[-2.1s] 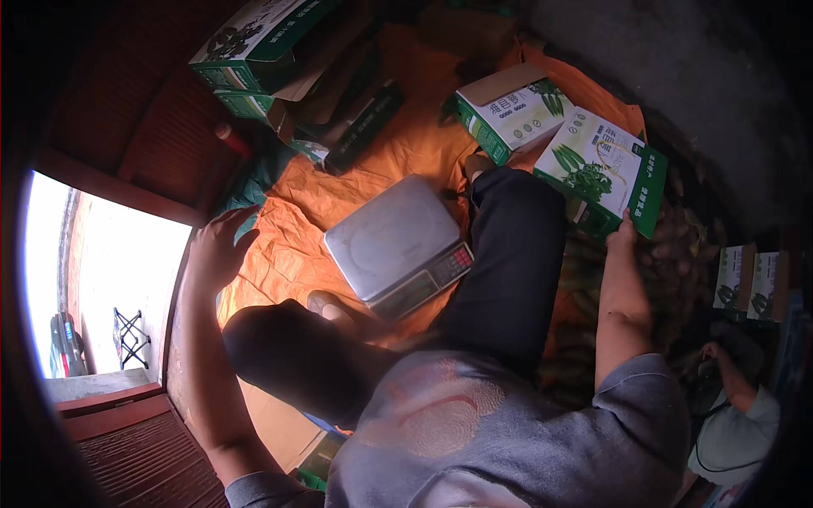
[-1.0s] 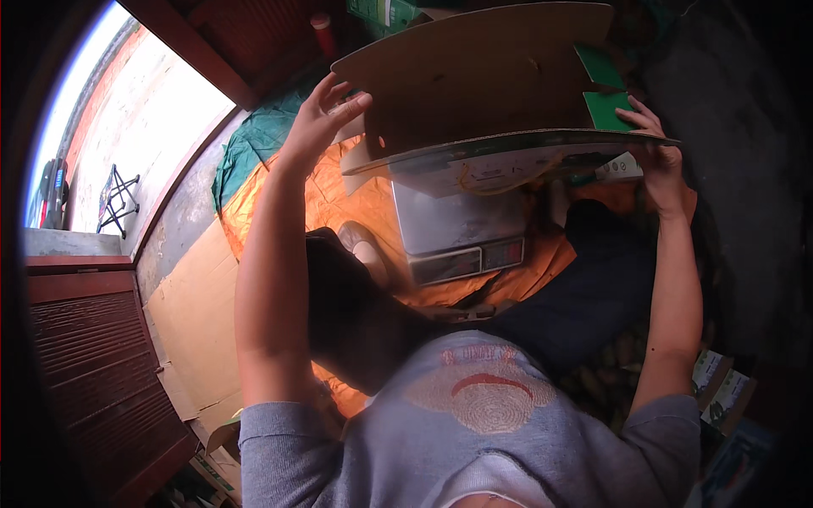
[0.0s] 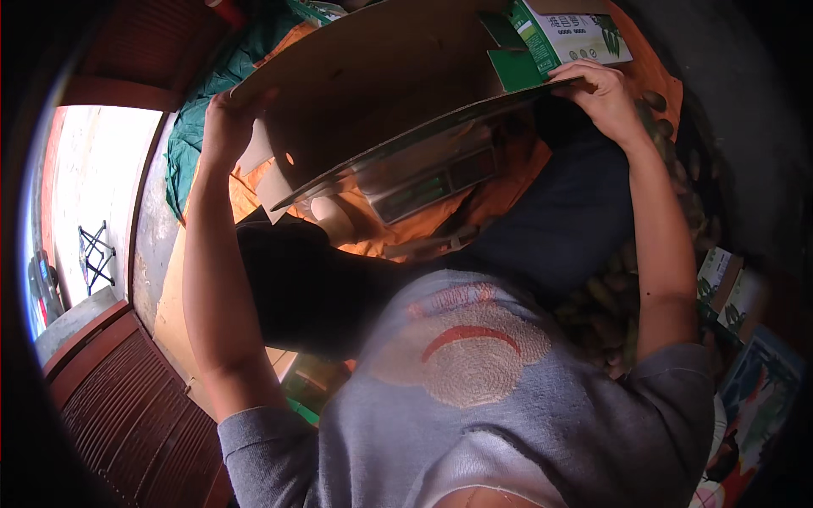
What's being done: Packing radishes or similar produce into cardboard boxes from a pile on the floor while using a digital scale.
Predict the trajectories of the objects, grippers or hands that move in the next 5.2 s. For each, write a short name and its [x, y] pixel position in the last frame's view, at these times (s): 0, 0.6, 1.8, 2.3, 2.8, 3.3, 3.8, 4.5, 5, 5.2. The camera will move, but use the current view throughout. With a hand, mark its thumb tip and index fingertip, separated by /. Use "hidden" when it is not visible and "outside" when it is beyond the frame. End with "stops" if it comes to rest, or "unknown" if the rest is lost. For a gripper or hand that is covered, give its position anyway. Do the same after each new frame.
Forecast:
green and white cardboard box: [387, 95] [402, 111] [392, 110] [392, 110] [392, 110] [413, 125] [418, 138] [398, 114] [395, 112] [404, 113]
green radish: hidden hidden hidden hidden [735, 52] [387, 141] [393, 143] [402, 147] stops
left hand: [270, 92]/[267, 94] [274, 97]/[271, 86] [164, 131]/[171, 117] [155, 99]/[170, 76] [280, 43]/[279, 30] [268, 89]/[276, 87] [270, 99]/[284, 87] [286, 65]/[288, 63] [276, 63]/[283, 59] [278, 51]/[293, 53]
right hand: [561, 90]/[555, 73] [666, 97]/[667, 71] [541, 309]/[548, 286] [562, 256]/[573, 240] unknown

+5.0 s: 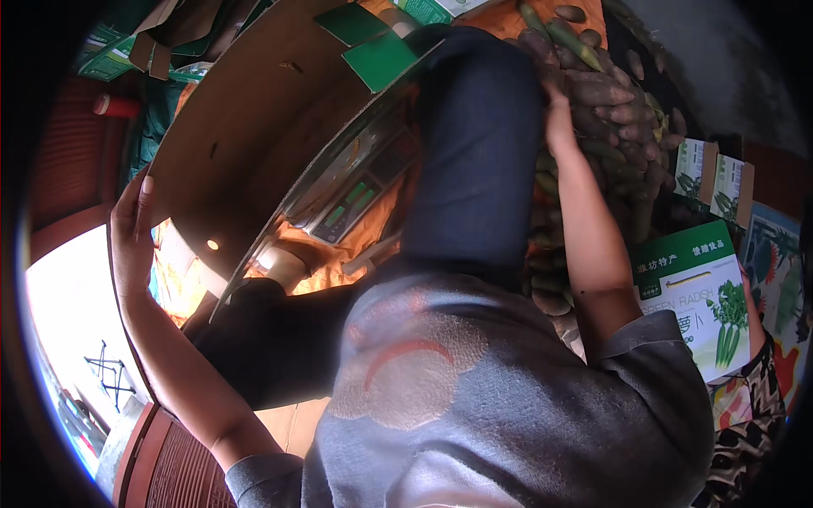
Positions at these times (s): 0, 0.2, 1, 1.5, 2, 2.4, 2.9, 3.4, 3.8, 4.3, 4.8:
green and white cardboard box: [286, 146] [294, 143] [282, 152] [290, 139] [280, 142] [282, 142] [282, 136] [308, 167] [302, 144] [288, 142] [290, 133]
green and white cardboard box: [689, 302] [689, 302] [689, 302] [689, 302] [689, 302] [689, 302] [689, 302] [689, 302] [689, 302] [584, 120] [631, 81]
green radish: hidden hidden hidden hidden [559, 232] [662, 133] [268, 172] hidden hidden hidden hidden
left hand: [146, 179]/[155, 165] [140, 172]/[159, 156] [138, 178]/[156, 163] [154, 181]/[159, 164] [152, 191]/[150, 165] [152, 189]/[150, 162] [155, 196]/[161, 181] [160, 200]/[168, 185] [160, 187]/[160, 174] [141, 174]/[150, 156] [146, 181]/[152, 165]

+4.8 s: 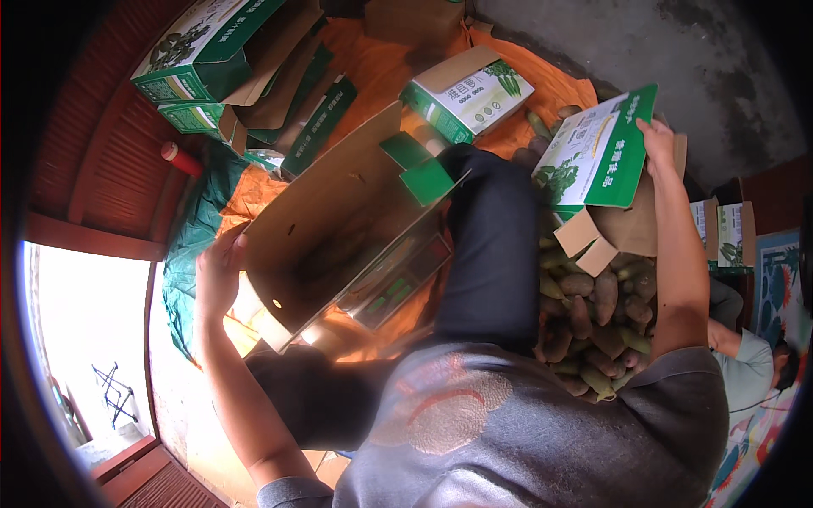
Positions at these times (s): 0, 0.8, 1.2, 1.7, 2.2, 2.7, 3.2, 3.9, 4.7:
green and white cardboard box: [349, 229] [344, 230] [350, 220] [352, 223] [345, 238] [345, 238] [354, 248] [339, 244] [339, 244]
green and white cardboard box: [603, 171] [452, 80] [459, 79] stops
green radish: hidden hidden hidden hidden [579, 218] [461, 84] [333, 251] hidden hidden
left hand: [242, 234]/[244, 224] [246, 235]/[243, 228] [249, 224]/[246, 217] [260, 229]/[251, 214] [241, 226]/[242, 213] [247, 229]/[245, 212] [243, 241]/[249, 228] [208, 243]/[213, 221] [171, 250]/[185, 239]
right hand: [639, 117]/[635, 116] [507, 105]/[515, 102] [533, 170]/[534, 162] [516, 271]/[520, 256] [569, 224]/[585, 208] [445, 92]/[429, 1] [351, 252]/[327, 237] [543, 144]/[536, 132] [564, 319]/[572, 304]

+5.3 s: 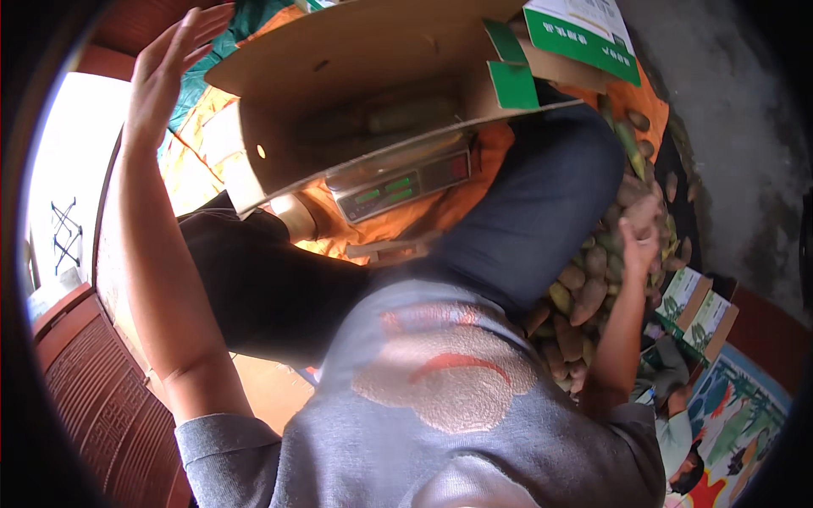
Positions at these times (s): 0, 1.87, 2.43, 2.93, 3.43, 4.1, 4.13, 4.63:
green and white cardboard box: [375, 95] [375, 95] [375, 95] [375, 95] [375, 95] [393, 109] stops
reddish sweet potato: [642, 213] hidden hidden [443, 124] stops
reddish sweet potato: hidden hidden hidden [568, 315] [629, 254] [361, 121] [356, 125] hidden
right hand: [626, 218]/[643, 214] [623, 256]/[630, 244] [578, 299]/[598, 311] [579, 295]/[596, 310] [622, 249]/[640, 255] [386, 118]/[353, 80] [378, 122]/[350, 87] [343, 113]/[320, 109]

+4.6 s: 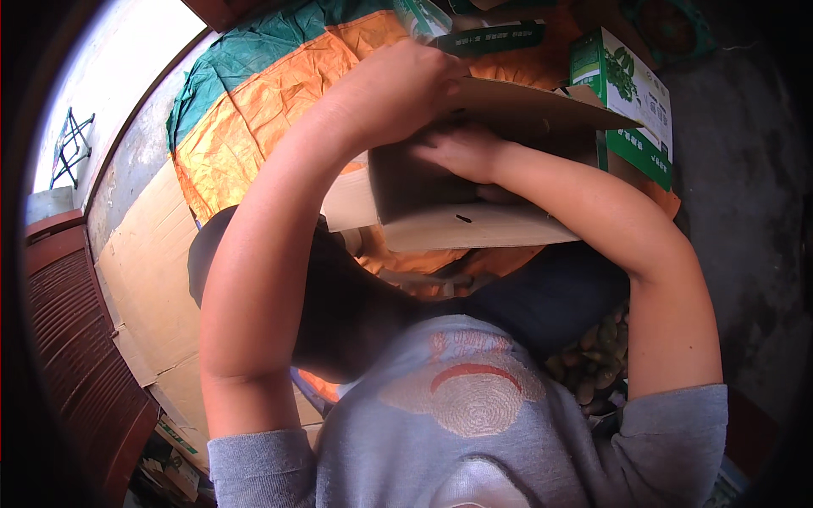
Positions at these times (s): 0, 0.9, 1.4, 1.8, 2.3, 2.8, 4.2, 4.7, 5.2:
green and white cardboard box: [489, 171] [477, 159] [477, 159] [477, 159] [477, 159] [476, 163] [486, 175] stops
reddish sweet potato: hidden hidden hidden hidden [681, 307] [525, 153] hidden hidden [505, 143]
right hand: [440, 156]/[416, 143] [584, 332]/[590, 325] [497, 336]/[515, 327] [508, 321]/[523, 305] [688, 327]/[706, 320] [562, 180]/[570, 133] [549, 356]/[554, 352] [526, 346]/[543, 353] [525, 337]/[533, 335]

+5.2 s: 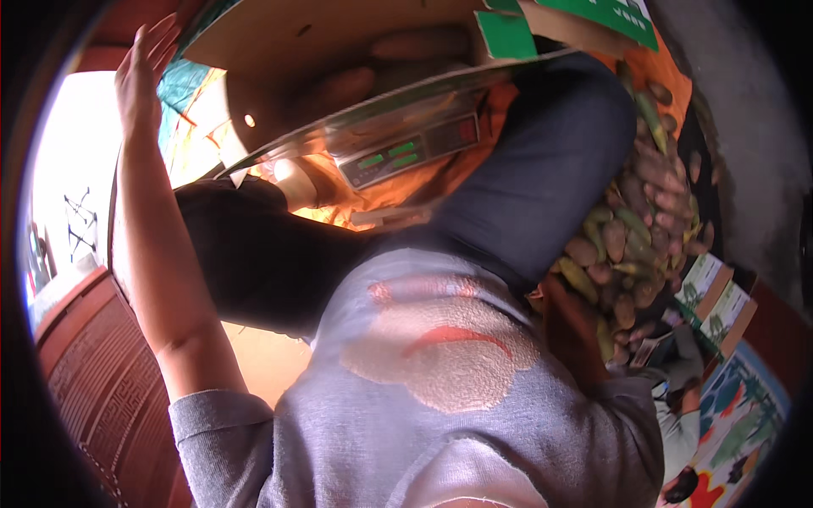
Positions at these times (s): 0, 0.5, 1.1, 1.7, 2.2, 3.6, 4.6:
reddish sweet potato: hidden [672, 161] [411, 66] [420, 68] [420, 68] [420, 68] hidden
reddish sweet potato: hidden hidden hidden hidden hidden [704, 123] [371, 92]
left hand: [140, 34]/[164, 22] outside [248, 15]/[256, 3] outside [152, 25]/[175, 25] outside [298, 116]/[319, 115]
right hand: [532, 257]/[546, 254] [674, 177]/[681, 170] [419, 62]/[405, 28] [691, 104]/[699, 85] [599, 286]/[609, 279] [693, 163]/[726, 124] [410, 90]/[383, 61]

